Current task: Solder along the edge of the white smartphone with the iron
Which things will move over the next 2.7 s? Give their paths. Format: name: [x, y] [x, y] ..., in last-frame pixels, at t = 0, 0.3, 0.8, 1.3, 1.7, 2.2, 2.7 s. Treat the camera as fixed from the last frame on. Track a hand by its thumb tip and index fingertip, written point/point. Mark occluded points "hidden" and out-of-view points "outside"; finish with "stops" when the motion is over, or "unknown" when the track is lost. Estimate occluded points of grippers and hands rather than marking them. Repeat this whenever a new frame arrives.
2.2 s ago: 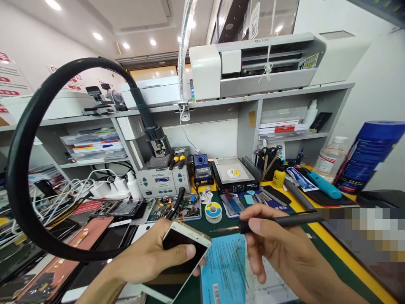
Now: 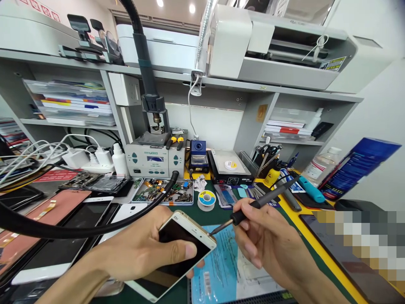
white smartphone: [173, 256] [173, 256] [174, 257] [174, 259] [175, 261] [178, 262] [180, 264]
left hand: [203, 248]/[197, 265] [204, 250]/[197, 265] [202, 265]/[195, 272] [204, 254]/[194, 261] [209, 256]/[197, 264] [209, 259]/[195, 275] [209, 261]/[202, 268]

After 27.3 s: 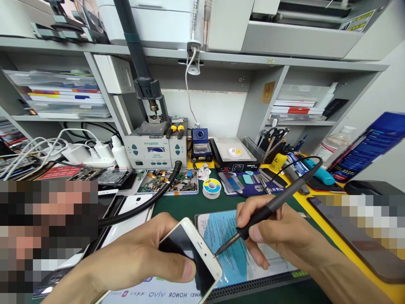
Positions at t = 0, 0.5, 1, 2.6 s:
left hand: [198, 276]/[195, 266] [207, 285]/[177, 291] [202, 280]/[180, 275] unknown
right hand: [248, 234]/[242, 225] [247, 235]/[241, 227] [249, 235]/[242, 226] [245, 218]/[241, 215]

